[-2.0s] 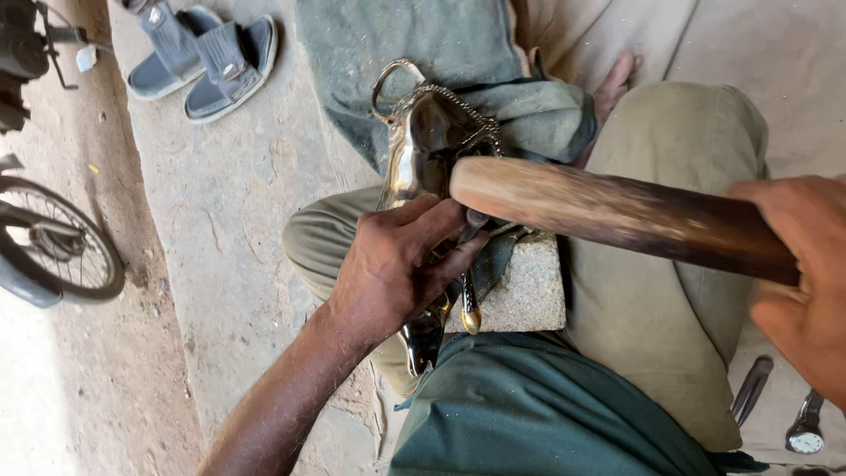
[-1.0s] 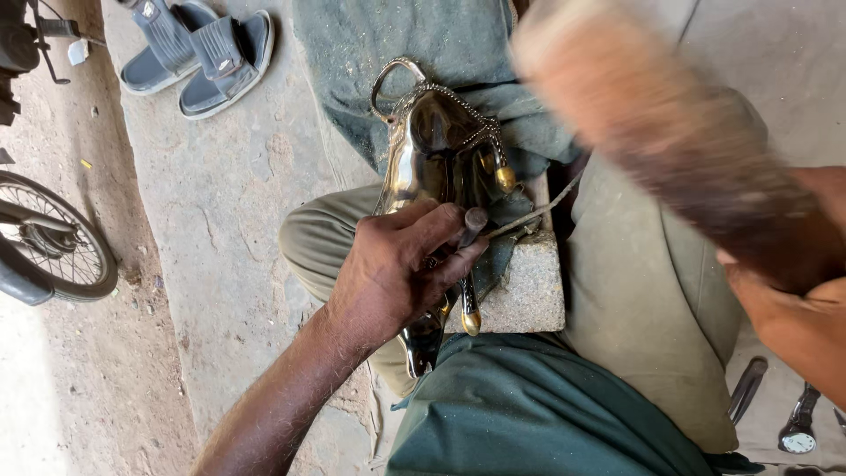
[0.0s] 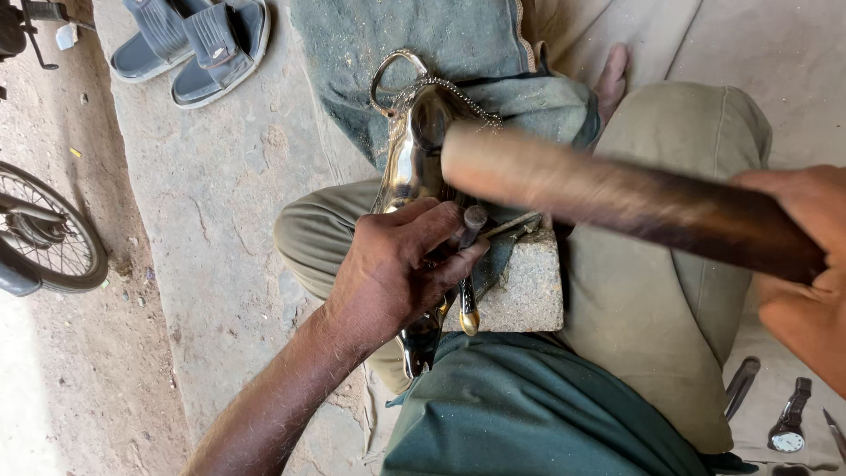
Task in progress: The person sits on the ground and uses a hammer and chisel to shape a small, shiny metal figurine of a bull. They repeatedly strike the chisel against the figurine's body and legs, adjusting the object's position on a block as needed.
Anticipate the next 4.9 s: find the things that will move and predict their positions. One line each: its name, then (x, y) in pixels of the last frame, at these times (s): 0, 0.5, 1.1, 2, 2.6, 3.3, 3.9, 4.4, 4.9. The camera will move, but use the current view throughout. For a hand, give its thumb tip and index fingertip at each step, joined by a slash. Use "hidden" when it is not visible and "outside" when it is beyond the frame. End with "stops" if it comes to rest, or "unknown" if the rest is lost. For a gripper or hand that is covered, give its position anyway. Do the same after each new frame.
wooden mallet stick: (648, 205) (647, 204) (664, 185) (673, 208) (844, 224) (794, 200) (731, 222) (674, 248) (672, 257)
small metal chisel: (469, 227) (467, 231) (468, 225) (483, 233) (489, 238) (491, 237) stops
left hand: (479, 252)/(466, 226) (477, 252)/(449, 240) (485, 254)/(463, 237) (490, 258)/(479, 234) (491, 264)/(475, 247) (487, 275)/(472, 248) (487, 280)/(478, 250) (489, 279)/(470, 256) (495, 275)/(478, 254)
right hand: (741, 255)/(732, 227) (751, 229)/(754, 175) (729, 239)/(728, 216) (751, 211)/(766, 200) (755, 238)/(776, 215) (730, 342)/(681, 309) (706, 331)/(706, 289) (719, 315)/(731, 277) (741, 299)/(758, 268)

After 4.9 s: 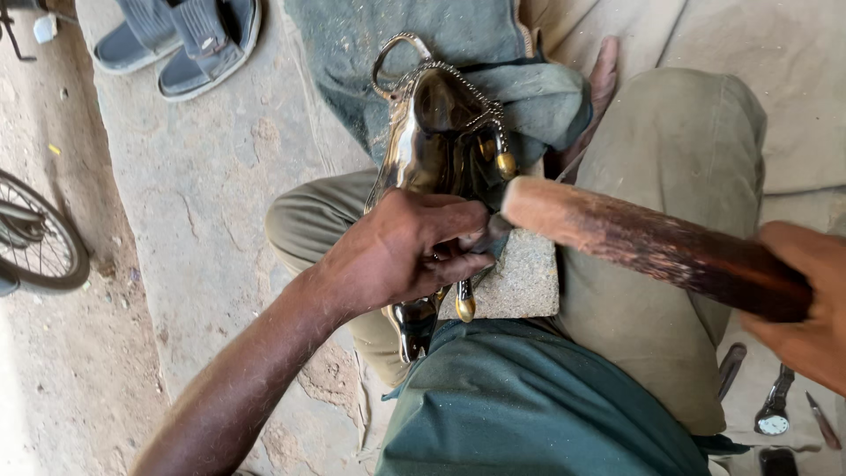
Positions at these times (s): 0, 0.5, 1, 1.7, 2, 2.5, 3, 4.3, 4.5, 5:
wooden mallet stick: (661, 249) (760, 192) (670, 106) (769, 122) (629, 191) (656, 192) (742, 176) (640, 197) (647, 211) (813, 192)
small metal chisel: (492, 230) (444, 188) (441, 163) (466, 190) (473, 193) (474, 191) (479, 200) (480, 203) (473, 219) (495, 215)
left hand: (492, 262)/(475, 241) (459, 229)/(442, 195) (455, 209)/(431, 167) (467, 225)/(465, 183) (473, 221)/(472, 185) (473, 228)/(475, 193) (479, 229)/(475, 201) (481, 236)/(469, 211) (480, 238)/(471, 215) (484, 241)/(478, 220)
right hand: (728, 288)/(743, 257) (692, 301)/(709, 273) (699, 214)/(714, 196) (719, 246)/(730, 218) (719, 251)/(726, 216) (730, 244)/(740, 185) (724, 233)/(753, 201) (754, 262)/(745, 200) (748, 252)/(747, 198) (773, 258)/(790, 218)

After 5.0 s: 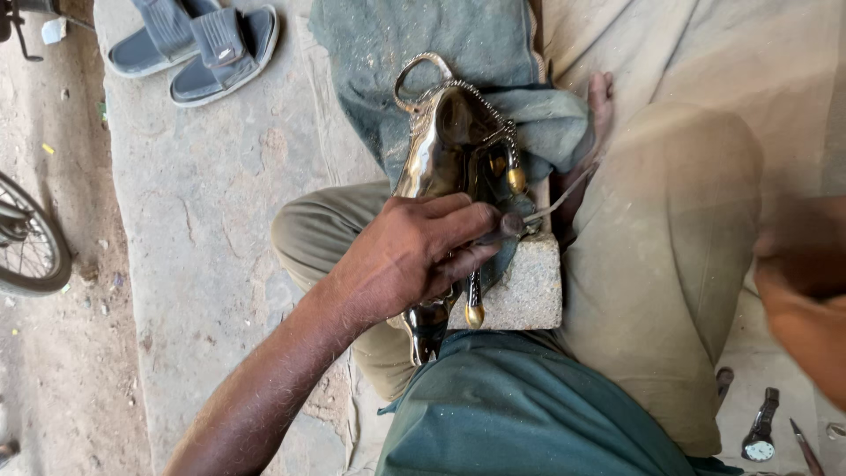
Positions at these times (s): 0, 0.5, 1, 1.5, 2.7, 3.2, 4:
wooden mallet stick: (793, 225) (818, 312) (731, 251) (819, 295) hidden hidden hidden
small metal chisel: (504, 229) (507, 228) (527, 233) (455, 219) (409, 286) (422, 305) hidden
shiny metal bull figurine: (446, 181) (446, 181) (446, 181) (446, 181) (470, 205) (464, 205) (560, 183)
left hand: (492, 254)/(487, 233) (500, 262)/(510, 220) (508, 265)/(534, 218) (474, 253)/(469, 220) (459, 300)/(436, 258) (468, 320)/(448, 301) (518, 334)/(492, 306)
right hand: (757, 286)/(773, 248) (756, 312)/(794, 278) (717, 353)/(734, 345) (726, 302)/(765, 300) (616, 159)/(600, 154) (557, 150)/(536, 163) (622, 165)/(577, 139)

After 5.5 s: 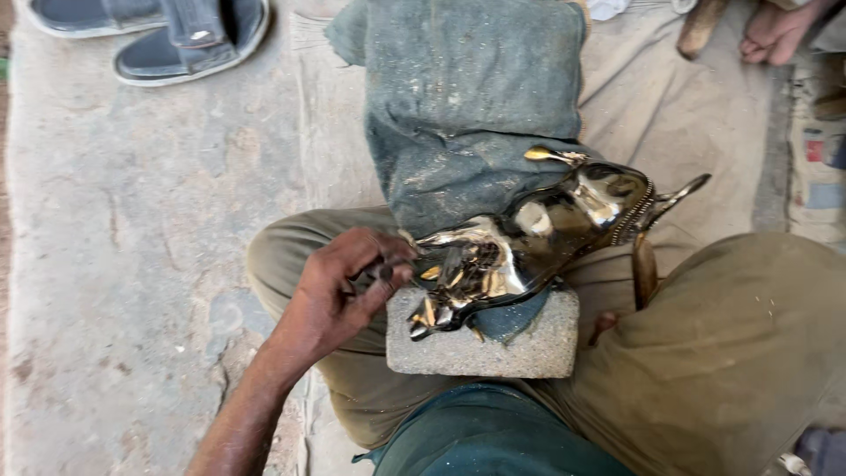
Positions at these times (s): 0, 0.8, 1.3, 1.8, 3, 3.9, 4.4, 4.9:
wooden mallet stick: hidden (742, 386) (764, 314) (818, 298) outside (839, 175) (828, 145) outside
small metal chisel: (377, 274) (535, 187) (520, 162) (512, 134) (576, 170) (599, 172) (587, 165) (595, 167)
left hand: (407, 278)/(407, 255) (528, 230)/(541, 186) (518, 203)/(531, 136) (504, 181)/(512, 131) (550, 215)/(588, 152) (555, 214)/(598, 154) (562, 209)/(598, 138) (564, 210)/(608, 139)
right hand: (707, 317)/(710, 310) (711, 347)/(721, 357) (700, 335)/(677, 315) (728, 295)/(757, 263) (777, 257)/(798, 217) (801, 258)/(826, 216) (816, 240)/(838, 190) (826, 243)/outside

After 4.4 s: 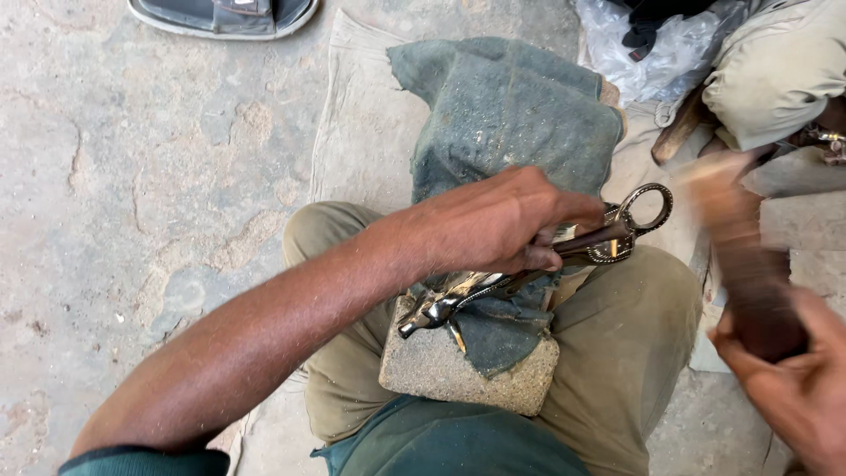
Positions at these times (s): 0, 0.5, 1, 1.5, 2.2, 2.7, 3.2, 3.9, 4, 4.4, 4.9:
wooden mallet stick: (747, 264) (800, 337) (834, 310) (727, 280) (734, 268) (797, 259) outside (740, 268) (726, 273) (703, 265) (804, 269)
small metal chisel: (588, 239) (596, 244) (585, 244) (583, 254) (562, 253) (562, 251) (567, 260) (541, 256) (545, 261) (537, 261) (534, 266)
left hand: (559, 270)/(602, 220) (562, 272)/(611, 223) (557, 272)/(598, 221) (565, 272)/(610, 227) (551, 274)/(586, 234) (544, 276)/(568, 232) (546, 281)/(576, 246) (531, 274)/(554, 235) (528, 279)/(554, 243) (527, 279)/(545, 243) (519, 281)/(543, 244)
right hand: (725, 335)/(747, 300) (729, 337)/(757, 332) (739, 313)/(761, 314) (751, 325)/(772, 315) (796, 334)/(817, 303) (781, 311)/(790, 304) (796, 318)/(817, 307) (785, 326)/(786, 284) (775, 323)/(786, 292) (769, 324)/(793, 288) (766, 310)/(776, 286)

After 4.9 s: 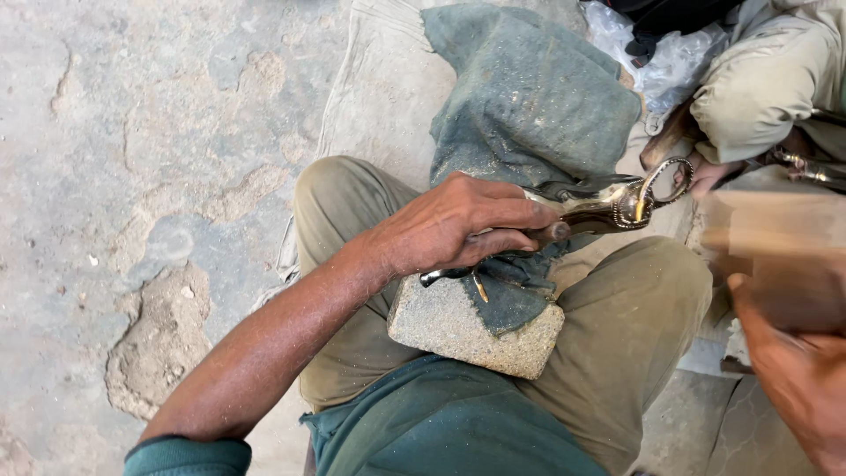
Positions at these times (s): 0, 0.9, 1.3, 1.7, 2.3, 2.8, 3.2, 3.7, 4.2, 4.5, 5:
wooden mallet stick: (780, 258) (803, 276) (696, 241) (641, 254) (637, 260) (658, 262) (640, 246) (673, 240) (564, 375) (533, 407) (533, 407)
small metal chisel: (547, 234) (534, 235) (521, 230) (506, 239) (509, 238) (522, 235) (515, 231) (512, 229) (401, 200) (392, 254) (498, 309)
shiny metal bull figurine: (562, 218) (562, 218) (562, 218) (562, 218) (562, 218) (562, 218) (562, 218) (562, 218) (562, 218) (554, 227) (596, 243)
left hand: (532, 248)/(558, 213) (523, 250)/(539, 219) (516, 253)/(528, 218) (509, 256)/(519, 230) (506, 255)/(519, 221) (507, 257)/(526, 221) (503, 255)/(519, 218) (499, 260)/(516, 222) (425, 214)/(427, 195) (433, 292)/(424, 232) (533, 340)/(504, 310)
right hand: (743, 295)/(755, 272) (751, 301)/(764, 257) (751, 307)/(753, 277) (732, 302)/(738, 262) (721, 299)/(727, 271) (709, 309)/(722, 278) (699, 288)/(714, 268) (679, 292)/(697, 276) (562, 429)/(572, 371) (551, 329)/(553, 291) (588, 235)/(543, 223)

